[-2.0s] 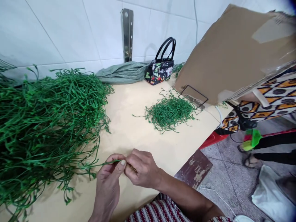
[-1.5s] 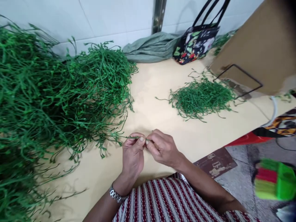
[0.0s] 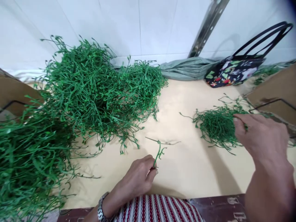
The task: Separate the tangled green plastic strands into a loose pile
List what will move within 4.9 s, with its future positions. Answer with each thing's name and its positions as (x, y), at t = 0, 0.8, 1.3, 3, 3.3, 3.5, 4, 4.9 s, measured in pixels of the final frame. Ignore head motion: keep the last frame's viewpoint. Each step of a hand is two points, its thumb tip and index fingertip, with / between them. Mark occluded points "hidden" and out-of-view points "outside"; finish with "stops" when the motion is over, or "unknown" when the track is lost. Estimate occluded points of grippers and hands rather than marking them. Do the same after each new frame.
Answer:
large tangled heap of green plastic strands: (99, 89) (99, 89) (99, 89) (99, 89) (99, 89) (105, 99) (118, 93) (125, 92)
left hand: (153, 170)/(154, 176) outside (11, 165)/(21, 164) (28, 152)/(25, 147) (25, 155)/(24, 148) (25, 158)/(23, 150) (28, 158)/(25, 149) (76, 114)/(73, 112)
right hand: (237, 121)/(233, 116) (136, 128)/(135, 126) (140, 128)/(140, 126) unknown

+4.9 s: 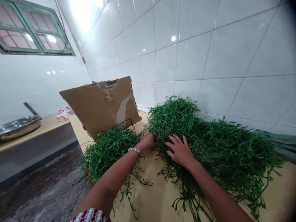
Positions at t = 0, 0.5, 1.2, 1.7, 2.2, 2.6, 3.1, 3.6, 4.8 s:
large tangled heap of green plastic strands: (201, 142) (203, 145) (199, 144) (200, 143) (198, 140) (196, 140) (190, 136) stops
left hand: (156, 139)/(154, 136) (165, 132)/(163, 131) (157, 136)/(159, 138) (158, 137)/(160, 136) (173, 159)/(173, 147) (139, 186)/(143, 171) (143, 173)/(146, 164) (163, 181)/(160, 166) outside
right hand: (170, 150)/(165, 144) (172, 151)/(168, 146) (164, 143)/(159, 133) (191, 136)/(184, 130) (178, 145)/(174, 136) (178, 148)/(176, 138) (186, 150)/(181, 135) outside outside

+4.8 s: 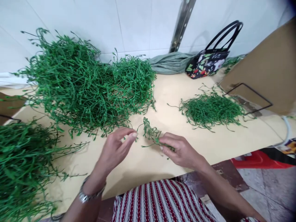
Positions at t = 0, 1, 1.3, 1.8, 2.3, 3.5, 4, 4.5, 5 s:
branched green plastic sprig: (154, 135) (159, 159) (160, 158) (163, 160) (161, 160) (163, 164) (157, 161) (159, 159) (161, 160)
left hand: (135, 135)/(135, 138) (142, 141)/(147, 142) (143, 142)/(148, 142) (150, 141)/(154, 142) (151, 138)/(149, 138) (154, 147)/(157, 152) (152, 142)/(154, 144) (155, 140)/(156, 139) (156, 144)/(153, 151)
right hand: (162, 147)/(157, 145) (162, 131)/(158, 130) (164, 133)/(159, 129) (159, 140)/(157, 140) (157, 145)/(155, 148) (161, 146)/(162, 150) (203, 100)/(202, 99) (154, 141)/(150, 138) (162, 142)/(164, 149)

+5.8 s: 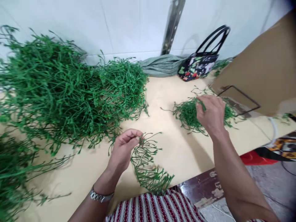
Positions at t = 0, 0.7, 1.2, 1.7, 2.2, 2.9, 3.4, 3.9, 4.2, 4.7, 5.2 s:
branched green plastic sprig: (149, 168) (152, 173) (152, 175) (150, 176) (142, 171) (145, 174) (144, 176) (146, 175) (146, 172) (146, 170) (151, 171)
left hand: (141, 139)/(142, 136) (143, 144)/(146, 143) (143, 148)/(148, 152) (141, 157)/(141, 165) (136, 144)/(139, 140) (141, 145)/(141, 141) (142, 145)/(139, 143) (141, 143)/(136, 144) (130, 136)/(125, 138) (136, 137)/(134, 138) (141, 139)/(139, 139)
right hand: (194, 106)/(192, 100) (146, 146)/(145, 145) (148, 148)/(152, 150) (154, 150)/(160, 155) (194, 104)/(193, 103) (146, 145)/(145, 145) (139, 153)/(135, 139) (141, 147)/(141, 152) (144, 155)/(145, 162) (191, 110)/(193, 105) (139, 149)/(141, 147)

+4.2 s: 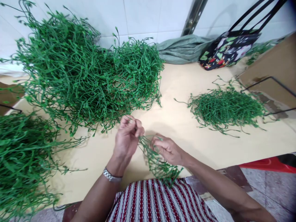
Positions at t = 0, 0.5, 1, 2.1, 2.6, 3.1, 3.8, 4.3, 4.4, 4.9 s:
branched green plastic sprig: (160, 162) (158, 159) (164, 161) (158, 172) (158, 159) (154, 154) (156, 156) (152, 161) (152, 161) (148, 163)
left hand: (144, 124)/(138, 125) (150, 126)/(147, 127) (155, 128)/(152, 128) (157, 158)/(153, 168) (156, 140)/(152, 148) (148, 128)/(149, 124) (155, 134)/(152, 129) (152, 138)/(151, 142) (152, 138)/(151, 142) (157, 141)/(155, 143)
right hand: (158, 145)/(157, 152) (212, 103)/(216, 97) (152, 138)/(153, 136) (172, 158)/(177, 164) (208, 112)/(200, 114) unknown

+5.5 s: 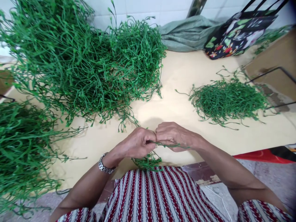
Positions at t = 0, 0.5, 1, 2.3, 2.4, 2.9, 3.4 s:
branched green plastic sprig: (148, 159) (148, 161) (148, 160) (147, 155) (146, 153) stops
left hand: (154, 145)/(149, 152) (156, 149)/(149, 154) (158, 149)/(149, 154) (156, 142)/(150, 146) (155, 136)/(151, 142) (154, 132)/(153, 131) (150, 128)/(150, 130)
right hand: (160, 141)/(167, 146) (160, 145)/(169, 148) (160, 148)/(160, 149) (160, 137)/(162, 142) (161, 133)/(159, 137) (153, 135)/(151, 136) (149, 135)/(151, 139)

